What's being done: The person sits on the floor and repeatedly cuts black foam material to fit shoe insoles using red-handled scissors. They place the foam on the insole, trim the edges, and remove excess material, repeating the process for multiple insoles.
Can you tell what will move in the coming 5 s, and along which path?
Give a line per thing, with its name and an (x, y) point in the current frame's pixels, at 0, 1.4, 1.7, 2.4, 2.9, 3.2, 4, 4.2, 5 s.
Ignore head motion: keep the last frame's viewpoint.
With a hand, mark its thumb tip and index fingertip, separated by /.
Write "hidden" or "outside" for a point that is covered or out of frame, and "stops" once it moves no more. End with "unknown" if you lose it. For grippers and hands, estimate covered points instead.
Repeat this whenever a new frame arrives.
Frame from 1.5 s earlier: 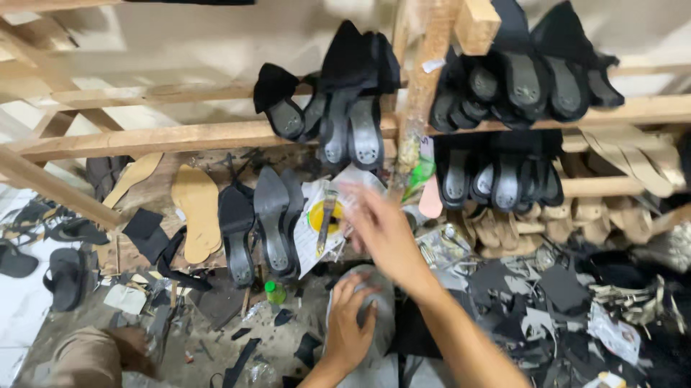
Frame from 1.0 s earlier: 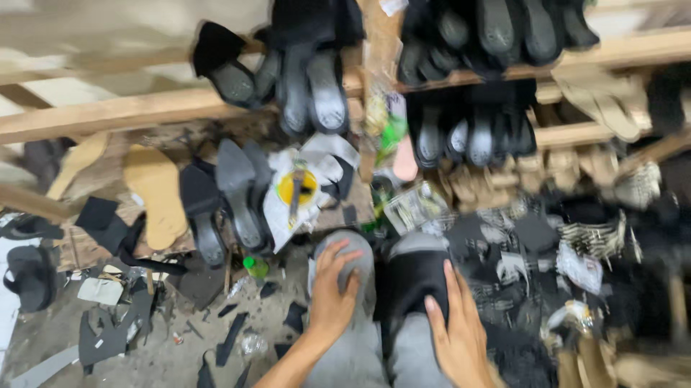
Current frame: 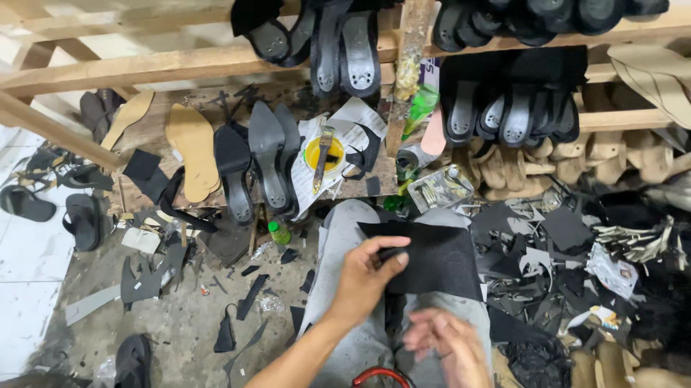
black foam sheet: (430, 259) hidden hidden (556, 266) (485, 251) (512, 216) (469, 245) stops
pointed black and grey insole: (269, 156) (239, 138) (332, 186) (453, 284) (449, 305) stops
left hand: (408, 260)/(408, 241) (274, 152)/(218, 134) (331, 205)/(315, 182) (445, 308)/(424, 254) (452, 259)/(452, 209) (448, 233)/(444, 167) (420, 259)/(417, 203) (419, 260)/(414, 205) (424, 267)/(413, 205)

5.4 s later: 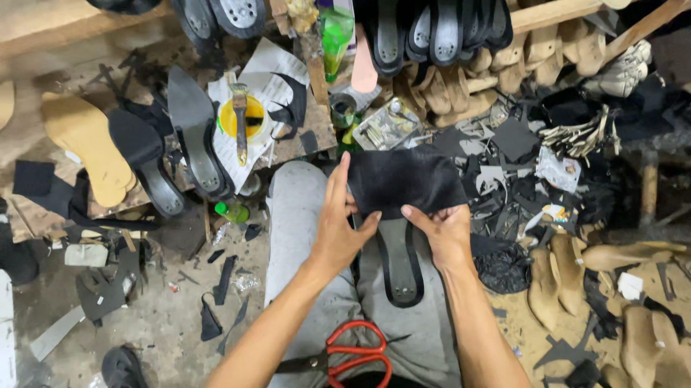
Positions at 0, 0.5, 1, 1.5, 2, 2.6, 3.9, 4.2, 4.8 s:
black foam sheet: (406, 181) (397, 177) (401, 187) (382, 191) (380, 193) (371, 191) (354, 191) stops
pointed black and grey insole: (398, 250) (385, 246) (388, 253) (386, 259) (387, 259) (351, 258) (310, 255) (307, 251) (301, 255)
red-handled scissors: (341, 358) (341, 358) (341, 358) (341, 358) (341, 358) (341, 358) (375, 272) (375, 267) (367, 241)
left hand: (377, 216)/(340, 155) (390, 244)/(374, 215) (393, 239)/(382, 220) (389, 252)/(376, 230) (388, 250)/(374, 219) (350, 207)/(349, 203) (302, 207)/(305, 208) stops
right hand: (402, 210)/(417, 184) (446, 205)/(452, 216) (346, 161)/(358, 105) (355, 136)/(384, 58) (389, 155)/(413, 113) (398, 282)/(394, 278) (387, 261)/(356, 293) (385, 256)/(364, 291) (383, 231)/(358, 268)

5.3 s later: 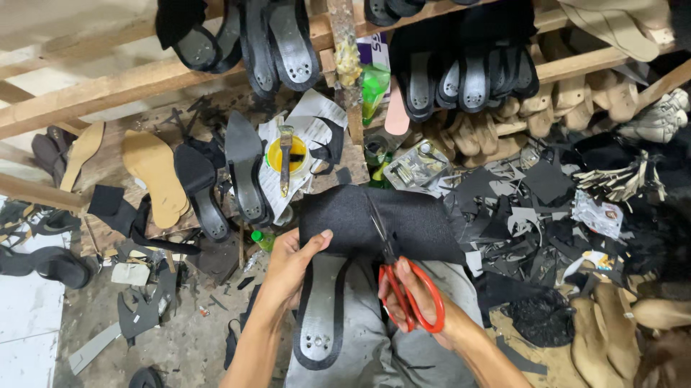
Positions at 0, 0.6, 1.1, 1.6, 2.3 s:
black foam sheet: (382, 223) (418, 225) stops
pointed black and grey insole: (325, 285) (314, 270) (334, 320) (282, 197) (287, 196)
red-handled scissors: (398, 269) (399, 269) (439, 255) (415, 299) (398, 310)
left hand: (329, 235)/(334, 235) (309, 235)/(316, 234) (344, 279)/(363, 277) (334, 231)/(307, 197) (335, 239)/(303, 208)
right hand: (407, 259)/(389, 296) (404, 272)/(395, 301) (419, 267)/(420, 256) (414, 303)/(390, 307) (403, 310)/(388, 321)

